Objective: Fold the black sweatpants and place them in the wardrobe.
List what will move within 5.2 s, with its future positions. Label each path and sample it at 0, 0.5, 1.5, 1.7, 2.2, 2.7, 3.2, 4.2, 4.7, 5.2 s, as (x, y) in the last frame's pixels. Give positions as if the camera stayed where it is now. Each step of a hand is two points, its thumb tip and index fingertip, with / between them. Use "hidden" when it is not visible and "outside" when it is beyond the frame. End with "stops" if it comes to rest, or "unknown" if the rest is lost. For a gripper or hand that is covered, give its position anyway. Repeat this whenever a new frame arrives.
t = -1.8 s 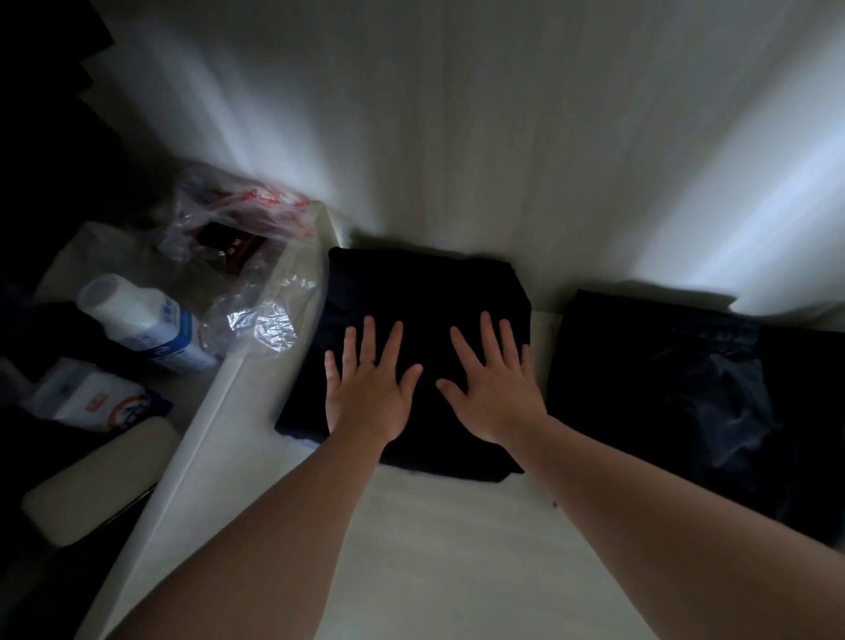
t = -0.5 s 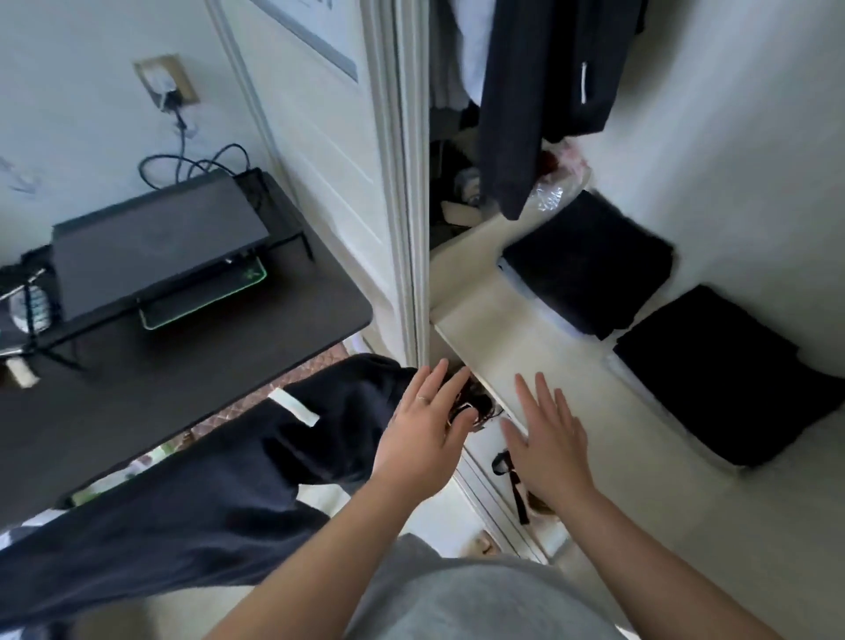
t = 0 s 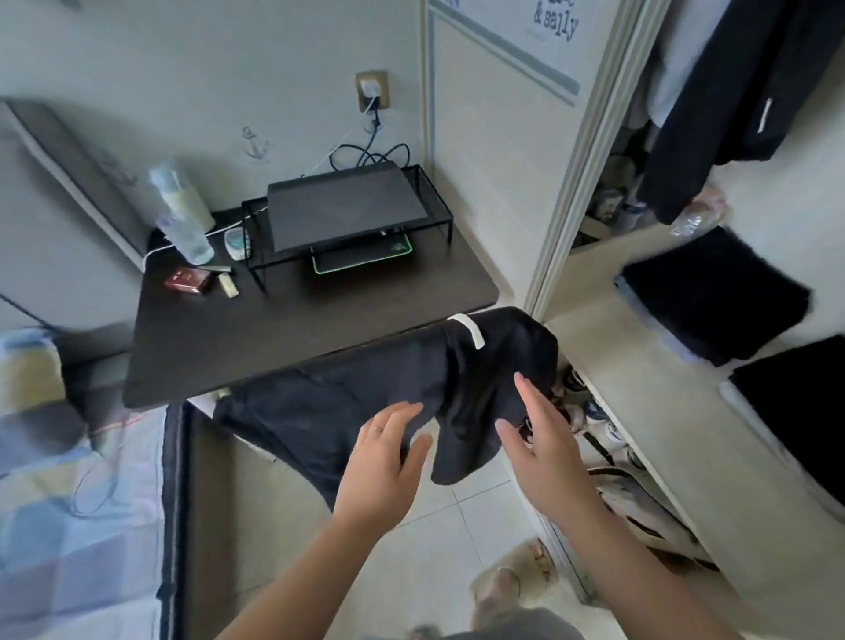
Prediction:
black sweatpants with white drawstring: (396, 387) (396, 387) (188, 490) outside hidden outside outside outside outside outside
left hand: (423, 433)/(419, 403) (285, 444)/(245, 432) outside outside unknown
right hand: (501, 419)/(515, 372) (346, 419)/(329, 360) outside/(6, 469) outside unknown

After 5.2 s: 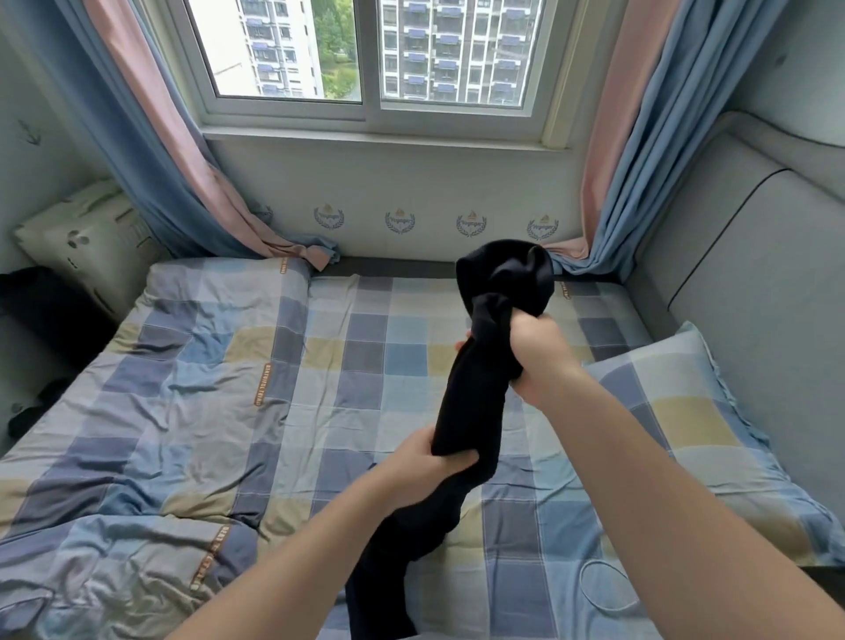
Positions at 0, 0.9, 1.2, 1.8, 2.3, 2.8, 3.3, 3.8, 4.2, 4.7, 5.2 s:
black sweatpants with white drawstring: (465, 429) (439, 444) (464, 485) (451, 496) (443, 460) (465, 477) (412, 508) (429, 486) (427, 488) (405, 515) (403, 500)
left hand: (477, 448)/(476, 435) (423, 293)/(432, 297) (470, 359)/(468, 349) (422, 361)/(436, 368) (436, 370)/(430, 374) (471, 466)/(452, 407) (438, 411)/(451, 409) (396, 443)/(400, 445) (323, 463)/(334, 449) (409, 400)/(409, 391) (402, 402)/(399, 401)
right hand: (487, 309)/(483, 312) (424, 452)/(426, 439) (466, 382)/(460, 385) (441, 401)/(435, 380) (475, 400)/(467, 397) (476, 360)/(467, 361) (440, 422)/(421, 387) (494, 360)/(473, 352) (549, 397)/(539, 394) (428, 433)/(424, 381) (429, 401)/(432, 405)

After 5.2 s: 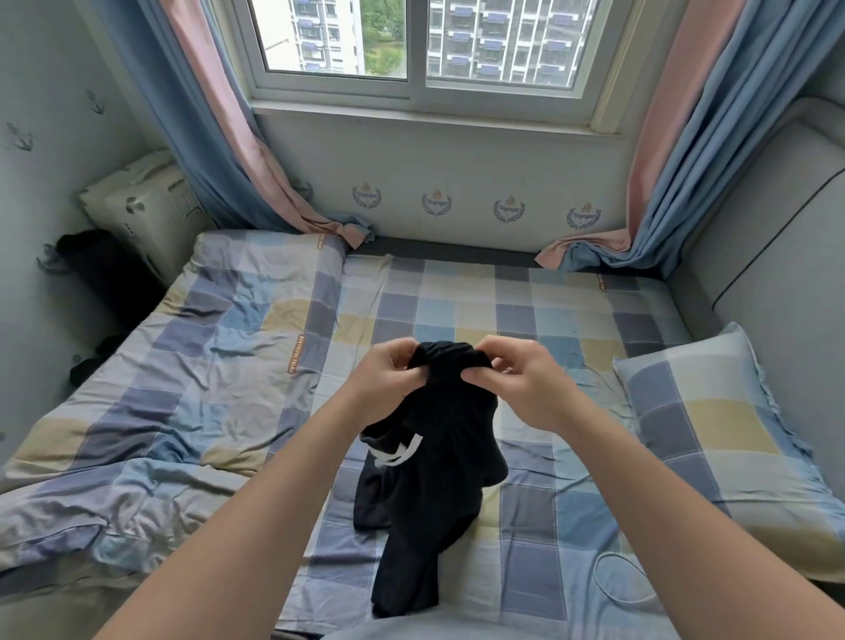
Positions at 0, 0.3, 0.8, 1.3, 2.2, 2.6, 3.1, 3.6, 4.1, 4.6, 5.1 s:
black sweatpants with white drawstring: (433, 462) (454, 456) (432, 486) (417, 487) (422, 454) (432, 327) (438, 115) (453, 74) (484, 45) (489, 9) (361, 0)
left hand: (437, 370)/(434, 370) (414, 455)/(408, 463) (444, 390)/(444, 380) (316, 428)/(332, 424) (335, 388)/(332, 363) (306, 170)/(305, 164) outside outside outside outside outside
right hand: (464, 370)/(467, 374) (516, 339)/(510, 341) (436, 431)/(436, 392) (563, 430)/(547, 422) (533, 391)/(534, 373) (593, 171)/(595, 170) outside outside outside outside outside

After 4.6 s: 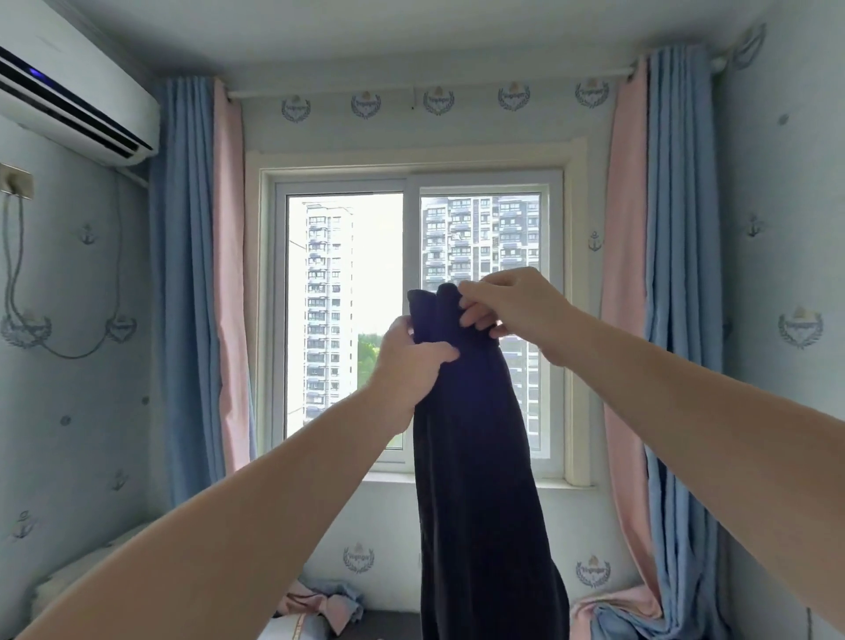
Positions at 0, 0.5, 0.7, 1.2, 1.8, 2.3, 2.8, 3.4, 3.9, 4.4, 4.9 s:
black sweatpants with white drawstring: (482, 482) (352, 464) (281, 477) (139, 514) outside hidden outside outside outside stops
left hand: (460, 356)/(445, 325) (315, 335)/(339, 308) (253, 359)/(284, 338) (104, 357)/(105, 318) outside outside outside outside outside outside unknown
right hand: (461, 286)/(460, 305) (404, 360)/(387, 380) (327, 379)/(330, 388) (219, 354)/(236, 353) outside outside outside outside outside outside outside

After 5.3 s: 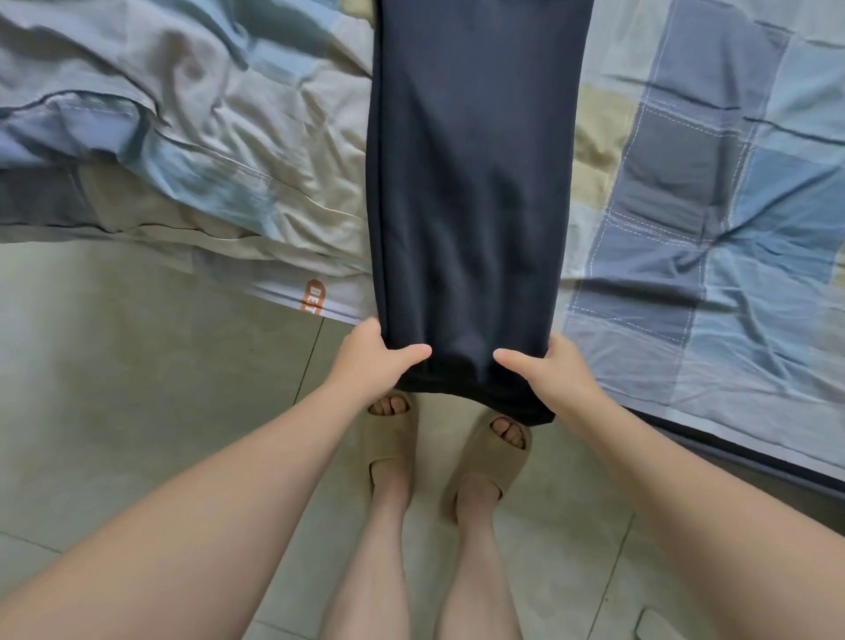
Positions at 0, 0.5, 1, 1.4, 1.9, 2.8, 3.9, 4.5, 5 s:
black sweatpants with white drawstring: (473, 178) (485, 217) outside (264, 209) outside hidden outside outside (432, 86)
left hand: (426, 348)/(402, 335) (418, 442)/(399, 450) outside unknown
right hand: (498, 352)/(504, 333) (520, 448)/(529, 442) outside unknown

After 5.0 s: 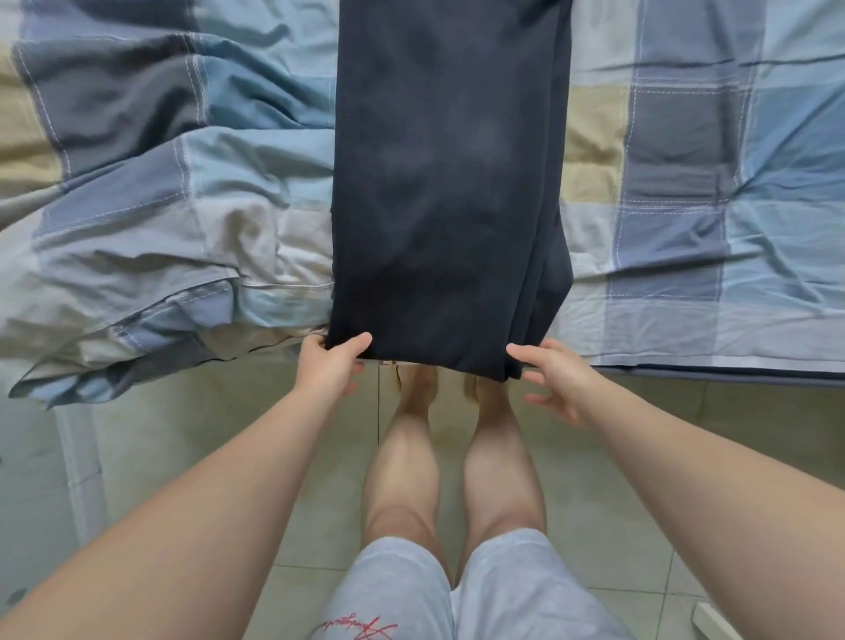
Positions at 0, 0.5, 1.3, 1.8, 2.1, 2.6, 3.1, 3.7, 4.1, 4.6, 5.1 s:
black sweatpants with white drawstring: (446, 178) (455, 170) outside outside (468, 15) (467, 20) (490, 94) (537, 324) (551, 511) hidden hidden
left hand: (366, 334)/(343, 337) (357, 350)/(357, 358) outside outside (455, 30)/outside outside (446, 60)/(427, 86) (471, 278)/(439, 312) (449, 403)/(390, 383) unknown
right hand: (503, 349)/(511, 347) (523, 362)/(522, 348) (705, 67)/(673, 49) outside (507, 70)/(525, 4) (548, 32)/(569, 27) (565, 61)/(544, 110) (634, 307)/(612, 327) (744, 569)/(676, 521) unknown

